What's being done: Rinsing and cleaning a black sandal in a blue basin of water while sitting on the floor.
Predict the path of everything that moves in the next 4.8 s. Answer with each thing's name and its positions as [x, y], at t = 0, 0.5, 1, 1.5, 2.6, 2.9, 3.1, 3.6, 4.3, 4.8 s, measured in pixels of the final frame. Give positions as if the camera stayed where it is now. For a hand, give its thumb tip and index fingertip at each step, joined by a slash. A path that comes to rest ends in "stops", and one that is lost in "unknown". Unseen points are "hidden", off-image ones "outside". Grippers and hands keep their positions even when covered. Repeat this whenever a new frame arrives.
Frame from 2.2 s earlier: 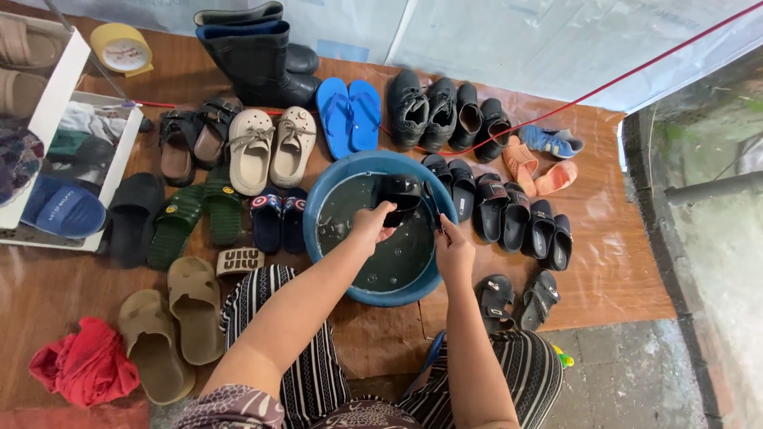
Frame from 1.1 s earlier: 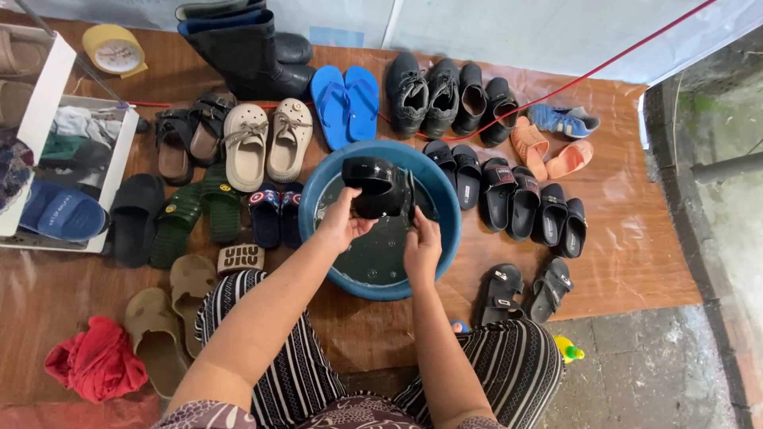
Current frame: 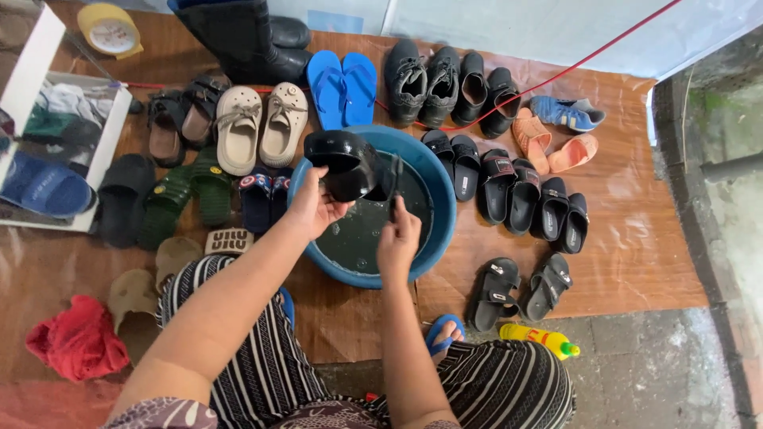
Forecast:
black slide sandal: [347, 164] [336, 162] [334, 159] [332, 160] [331, 160] [331, 169] [338, 173] [341, 174] [338, 163] [331, 156]
black scrub brush: [395, 188] [384, 188] [376, 187] [377, 187] [377, 227] [379, 185] [350, 176] [367, 195] [382, 189] [379, 193]
left hand: [327, 164]/[339, 184] [317, 160]/[331, 182] [318, 159]/[331, 179] [314, 160]/[331, 179] [310, 159]/[325, 181] [321, 167]/[326, 186] [333, 174]/[330, 191] [334, 177]/[331, 190] [322, 166]/[334, 181] [313, 159]/[327, 176]
right hand: [391, 225]/[401, 197] [381, 227]/[391, 197] [375, 224]/[384, 198] [377, 221]/[386, 196] [381, 251]/[382, 234] [389, 226]/[385, 196] [373, 229]/[363, 194] [371, 226]/[373, 197] [382, 224]/[386, 196] [379, 230]/[384, 205]

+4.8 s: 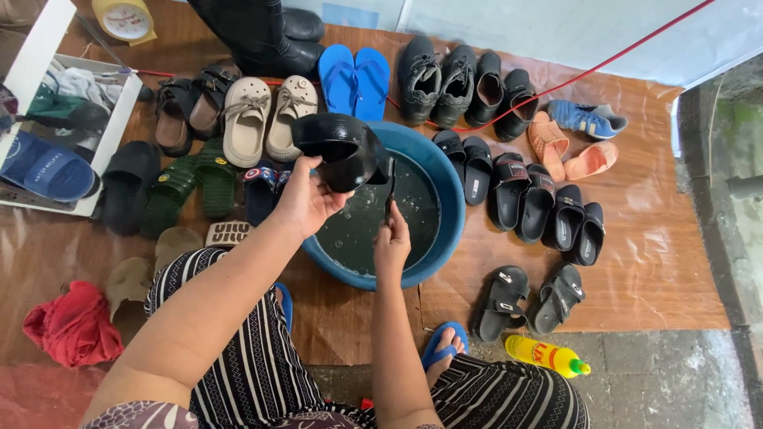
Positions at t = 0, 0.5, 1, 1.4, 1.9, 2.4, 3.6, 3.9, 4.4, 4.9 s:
black slide sandal: [341, 150] [339, 148] [340, 145] [336, 140] [324, 135] [327, 138] [337, 150] [330, 147] stops
black scrub brush: [390, 191] [384, 212] [361, 208] [378, 218] [383, 195] [389, 200] [386, 177] [380, 182] [367, 192] [364, 189]
left hand: [321, 152]/[335, 171] [315, 148]/[334, 170] [315, 145]/[336, 167] [313, 143]/[334, 163] [304, 137]/[327, 158] [303, 139]/[327, 165] [324, 153]/[337, 172] stops
right hand: [387, 229]/[394, 204] [384, 231]/[390, 208] [367, 234]/[368, 212] [384, 242]/[384, 224] [400, 226]/[394, 200] [410, 226]/[403, 209] [392, 222]/[395, 194] [384, 224]/[388, 196] [371, 223]/[373, 196] [363, 224]/[370, 198]

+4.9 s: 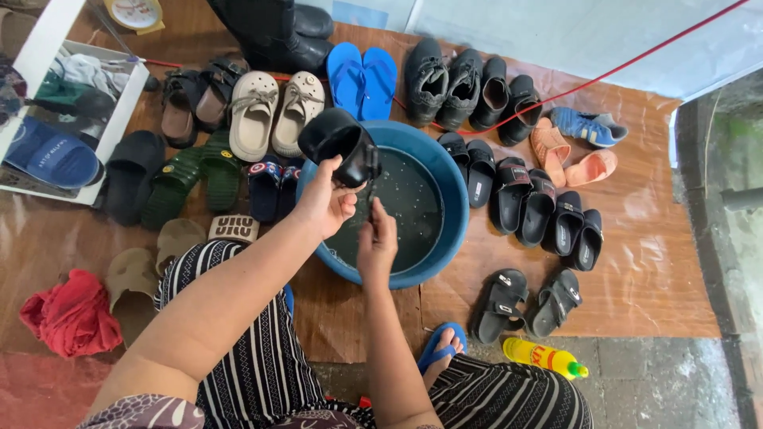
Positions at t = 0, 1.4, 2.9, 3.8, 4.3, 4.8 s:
black slide sandal: [339, 145] [356, 160] [356, 159] [357, 162] [354, 160] [345, 149]
black scrub brush: [372, 188] [364, 202] [353, 189] [376, 200] [376, 198] [383, 186]
left hand: [340, 153]/[349, 176] [350, 160]/[329, 178] [348, 160]/[347, 180] [345, 154]/[348, 181] [342, 152]/[349, 179] [335, 148]/[343, 171]
right hand: [369, 223]/[378, 197] [394, 223]/[374, 202] [389, 203]/[371, 194] [401, 216]/[391, 203] [403, 218]/[396, 204] [378, 224]/[384, 206]

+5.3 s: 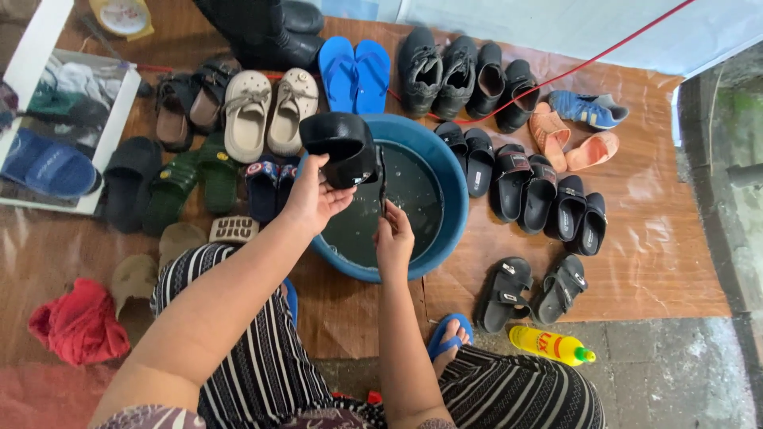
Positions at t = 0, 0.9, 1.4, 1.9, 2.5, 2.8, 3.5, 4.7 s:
black slide sandal: [340, 149] [350, 173] [344, 168] [347, 166] [345, 155] [341, 152] [350, 152] [338, 156]
left hand: [328, 151]/[334, 170] [343, 180]/[310, 181] [340, 176]/[330, 180] [342, 173]/[334, 177] [336, 166]/[333, 171] [331, 162]/[326, 169] [334, 160]/[332, 167] [333, 164]/[325, 169]
right hand: [384, 220]/[385, 203] [407, 228]/[403, 210] [397, 222]/[395, 199] [392, 212]/[392, 192] [392, 222]/[393, 206] [392, 209]/[393, 189] [394, 213]/[398, 194] [385, 213]/[380, 186]

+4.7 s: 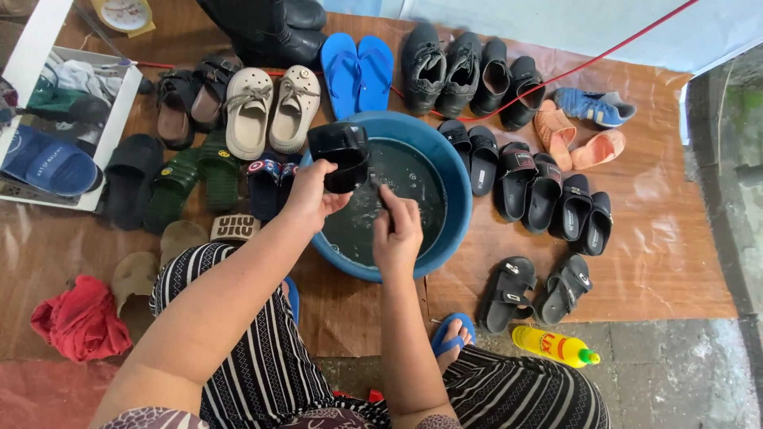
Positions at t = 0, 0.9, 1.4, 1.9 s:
black slide sandal: [340, 155] [341, 154] [370, 183] [393, 186]
black scrub brush: [377, 188] [412, 182] [355, 172] [372, 165]
left hand: [335, 163]/[327, 168] [334, 160]/[330, 172] [356, 187]/[349, 189] [374, 193]/[366, 188]
right hand: [388, 212]/[382, 186] [407, 221]/[410, 205] [375, 209]/[374, 194] [381, 210]/[384, 195]

